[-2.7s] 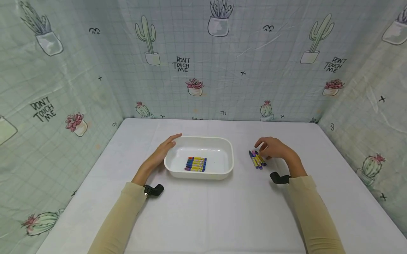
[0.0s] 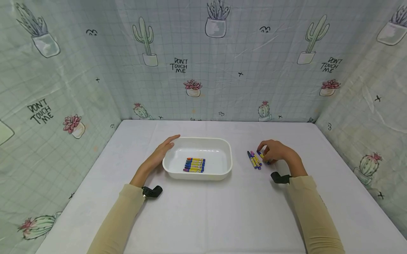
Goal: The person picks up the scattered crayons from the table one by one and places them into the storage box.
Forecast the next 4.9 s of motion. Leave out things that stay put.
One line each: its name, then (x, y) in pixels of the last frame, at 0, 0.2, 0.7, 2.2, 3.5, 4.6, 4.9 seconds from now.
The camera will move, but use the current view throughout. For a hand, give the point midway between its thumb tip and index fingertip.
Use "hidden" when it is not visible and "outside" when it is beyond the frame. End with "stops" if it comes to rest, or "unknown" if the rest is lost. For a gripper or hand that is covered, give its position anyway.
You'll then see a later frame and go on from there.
blue crayon with yellow wrapper: (263, 157) (263, 156) (263, 155) (259, 151) (226, 139) (204, 149) (200, 151)
right hand: (259, 156) (260, 156) (260, 155) (255, 149) (221, 138) (198, 149) (195, 152)

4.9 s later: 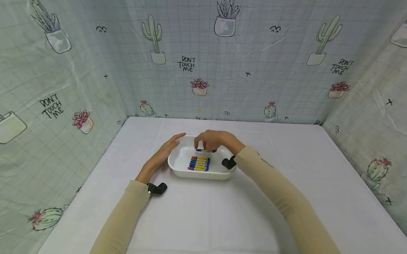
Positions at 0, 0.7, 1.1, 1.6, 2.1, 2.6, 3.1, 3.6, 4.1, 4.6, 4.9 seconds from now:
right hand: (200, 151) (198, 154) (197, 155) (197, 156) (196, 156) (197, 155) (202, 149) (219, 143) (244, 145) (256, 152) (259, 155)

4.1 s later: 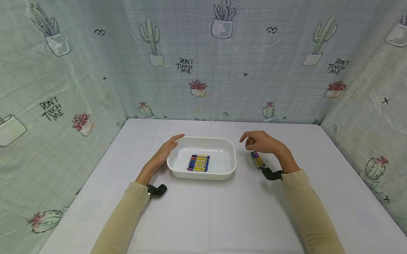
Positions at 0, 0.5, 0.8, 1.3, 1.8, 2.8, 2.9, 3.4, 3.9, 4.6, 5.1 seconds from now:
pink crayon with yellow wrapper: (260, 159) (260, 159) (260, 159) (261, 159) (261, 160) (264, 159) (264, 158) (265, 158) (266, 157) (266, 154) (264, 152)
right hand: (243, 146) (255, 152) (258, 155) (258, 156) (258, 156) (259, 156) (259, 156) (260, 156) (262, 157) (263, 153) (260, 151)

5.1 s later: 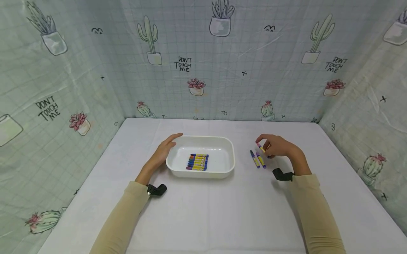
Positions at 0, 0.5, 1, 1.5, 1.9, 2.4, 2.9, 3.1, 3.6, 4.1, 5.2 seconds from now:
pink crayon with yellow wrapper: (263, 150) (252, 146) (234, 142) (220, 151) (219, 152) (217, 155) (214, 155) stops
right hand: (259, 150) (249, 145) (228, 141) (216, 151) (213, 153) (213, 156) (210, 154) (211, 154) (209, 154) (208, 153) (244, 141)

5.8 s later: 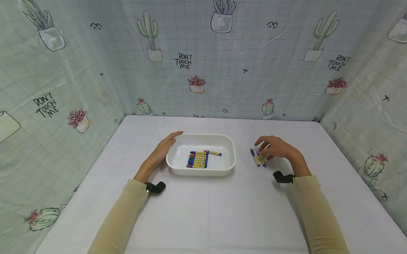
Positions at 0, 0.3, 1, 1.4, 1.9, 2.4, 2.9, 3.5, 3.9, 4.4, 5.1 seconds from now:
purple crayon with yellow wrapper: (261, 159) (261, 159) (263, 158) (264, 157) (264, 156) (265, 154) (265, 152) (258, 146) (243, 137) (222, 137) (218, 148)
right hand: (256, 150) (257, 153) (259, 156) (260, 157) (261, 157) (262, 154) (261, 151) (254, 145) (239, 136) (217, 137) (212, 149)

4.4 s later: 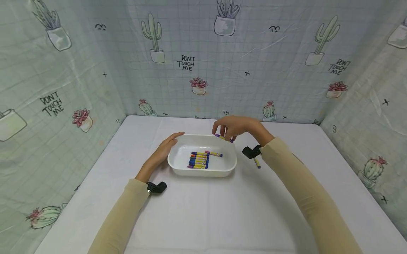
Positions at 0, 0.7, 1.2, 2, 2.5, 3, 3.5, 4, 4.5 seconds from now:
purple crayon with yellow wrapper: (224, 138) (220, 149) (218, 153) (218, 156) stops
right hand: (218, 138) (213, 150) (214, 154) (216, 156) (215, 155) (215, 153) (216, 146) (232, 142) (252, 147)

